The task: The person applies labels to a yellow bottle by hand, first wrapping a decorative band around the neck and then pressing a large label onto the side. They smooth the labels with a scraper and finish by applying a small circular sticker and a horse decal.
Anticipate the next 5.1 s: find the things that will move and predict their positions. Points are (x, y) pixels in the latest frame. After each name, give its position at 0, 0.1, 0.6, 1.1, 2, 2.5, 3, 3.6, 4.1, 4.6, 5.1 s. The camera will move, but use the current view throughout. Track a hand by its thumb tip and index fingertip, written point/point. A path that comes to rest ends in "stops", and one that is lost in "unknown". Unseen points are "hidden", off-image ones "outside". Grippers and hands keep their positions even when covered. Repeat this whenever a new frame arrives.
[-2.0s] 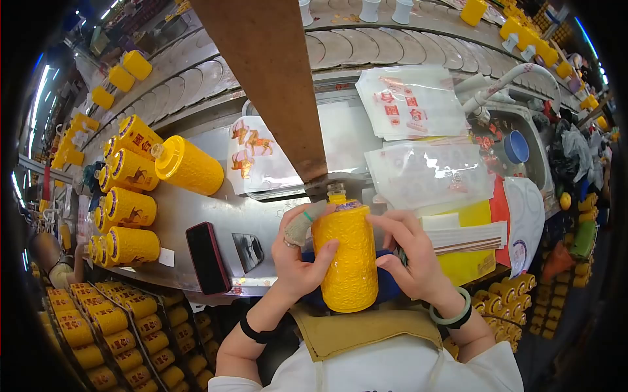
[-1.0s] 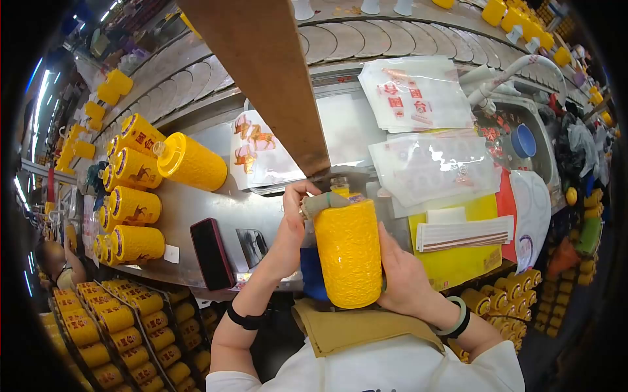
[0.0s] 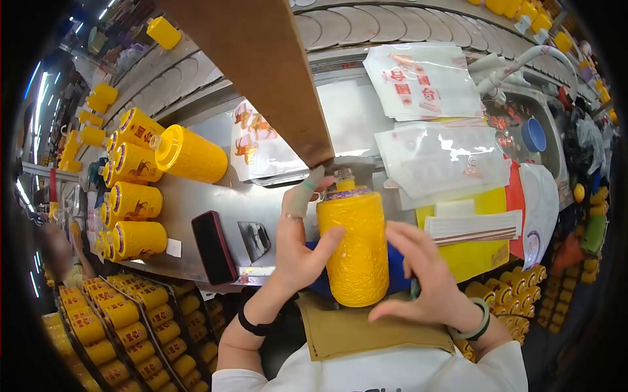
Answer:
green and black scraper: (414, 287) (415, 262) (395, 229) (400, 229) (389, 289) (399, 287) (389, 282) hidden hidden (385, 302) hidden
left hand: (337, 226)/(321, 176) (344, 234)/(320, 188) (348, 235)/(327, 199) (348, 232)/(332, 199) (314, 215)/(331, 189) (338, 224)/(333, 190) (282, 206)/(340, 195) (285, 200)/(318, 178) (296, 202)/(324, 183) (310, 198)/(322, 179) (324, 194)/(330, 187)
right hand: (376, 302)/(385, 232) (372, 282)/(388, 207) (351, 244)/(356, 194) (355, 241)/(367, 192) (380, 281)/(381, 229) (377, 289)/(375, 236) (374, 283)/(382, 224) (372, 288)/(387, 223) (384, 282)/(388, 230) (363, 295)/(384, 231) (368, 290)/(389, 226)

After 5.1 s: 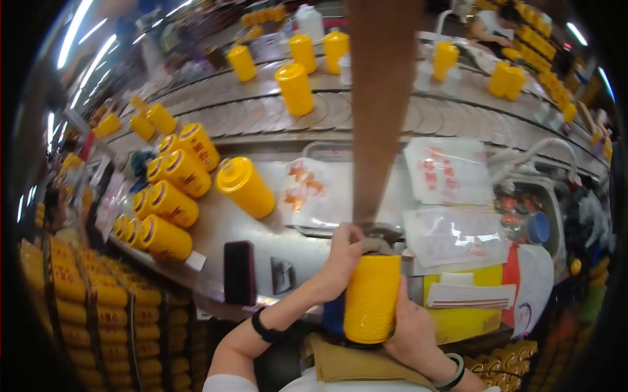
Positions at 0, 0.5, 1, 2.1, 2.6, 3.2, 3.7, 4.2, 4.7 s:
yellow embossed bottle: (372, 296) (377, 296) (387, 296) (382, 293) (379, 291) stops
red Chinese-character label: hidden hidden hidden hidden hidden hidden (460, 248) (427, 275) (391, 310)
green and black scraper: hidden hidden hidden hidden hidden hidden (498, 249) (471, 280) (435, 295)
left hand: (363, 247)/(366, 243) (381, 253)/(389, 246) (390, 275)/(379, 240) (383, 334)/(380, 296) (379, 328)/(379, 292) (374, 321)/(346, 279) (382, 325)/(367, 285) (365, 322)/(351, 280) (371, 328)/(364, 280)
right hand: (376, 331)/(404, 280) (384, 342)/(394, 290) (397, 340)/(414, 295) (484, 260)/(482, 246) (511, 209)/(510, 206) (519, 205)/(519, 201) (475, 245)/(476, 240) (442, 271)/(442, 267) (403, 296)/(400, 286)

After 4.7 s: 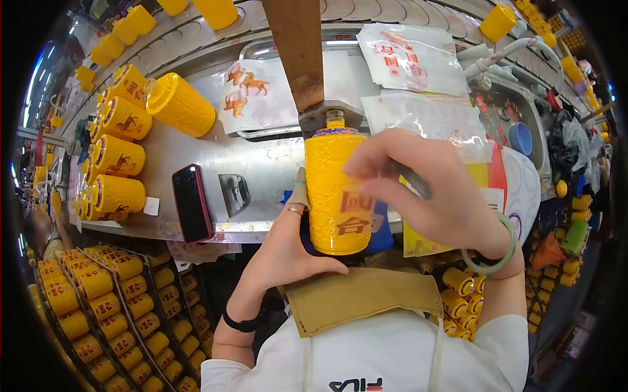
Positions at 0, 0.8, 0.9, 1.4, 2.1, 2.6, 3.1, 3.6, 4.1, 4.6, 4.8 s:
red Chinese-character label: (356, 210) (340, 181) stops
green and black scraper: (416, 182) (380, 141) (383, 144) (397, 159) (390, 172) stops
left hand: (341, 240)/(321, 178) (346, 194)/(316, 149) (343, 192)/(312, 148) (325, 171)/(302, 135) (323, 167)/(305, 133) (327, 169)/(305, 133) (321, 166)/(303, 134) (326, 168)/(305, 132) stops
right hand: (370, 186)/(362, 171) (335, 145)/(346, 132) (333, 145)/(346, 133) (359, 151)/(359, 133) (349, 172)/(359, 136) stops

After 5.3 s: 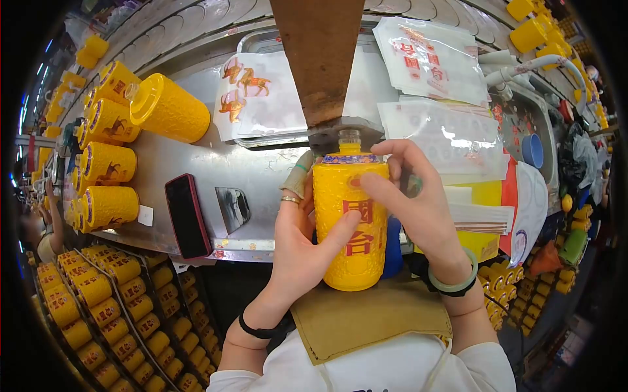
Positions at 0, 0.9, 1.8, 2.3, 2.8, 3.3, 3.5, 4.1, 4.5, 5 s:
green and black scraper: (412, 183) (416, 187) (361, 133) (408, 200) (409, 200) (407, 223) (407, 224) (407, 222) (415, 204) (382, 260)
left hand: (357, 214)/(320, 158) (343, 187)/(319, 145) (357, 206)/(315, 147) (351, 208)/(319, 154) (347, 210)/(311, 152) (350, 241)/(311, 171) (348, 237)/(312, 171) (345, 239)/(310, 172) (327, 225)/(311, 172) (328, 226)/(313, 173)
right hand: (362, 183)/(374, 158) (377, 184)/(379, 157) (387, 141)/(367, 123) (366, 209)/(379, 160) (365, 210)/(378, 159) (364, 243)/(387, 173) (364, 242)/(385, 173) (363, 242)/(384, 173) (413, 209)/(425, 157) (379, 293)/(369, 294)

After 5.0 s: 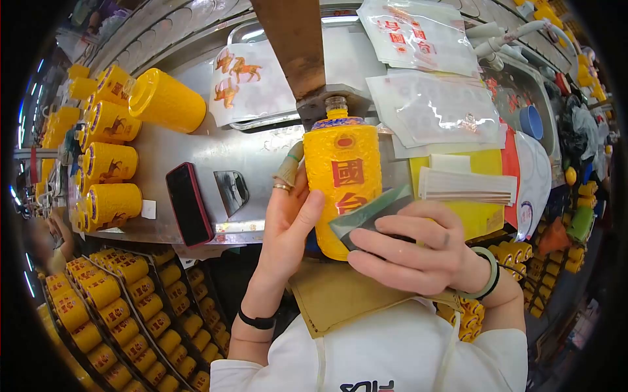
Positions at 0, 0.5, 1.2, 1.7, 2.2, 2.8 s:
green and black scraper: (376, 220) (398, 169) (403, 185) (402, 186) (400, 185) (437, 171)
left hand: (320, 191)/(304, 143) (340, 201)/(310, 149) (343, 206)/(310, 152) (339, 203)/(304, 149) (346, 204)/(306, 148) (392, 245)/(355, 199)
right hand: (376, 256)/(364, 256) (402, 166)/(411, 144) (371, 205)/(380, 182) (362, 205)/(382, 182) (354, 205)/(383, 181) (406, 176)/(408, 166)

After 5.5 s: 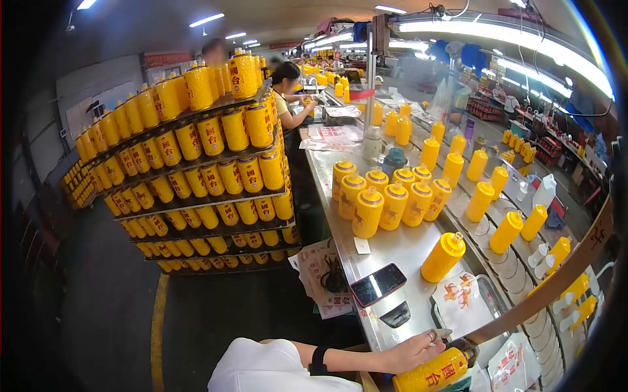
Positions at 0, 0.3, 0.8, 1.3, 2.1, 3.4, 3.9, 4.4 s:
green and black scraper: hidden outside outside (493, 381) outside (472, 386) (499, 360) (477, 365)

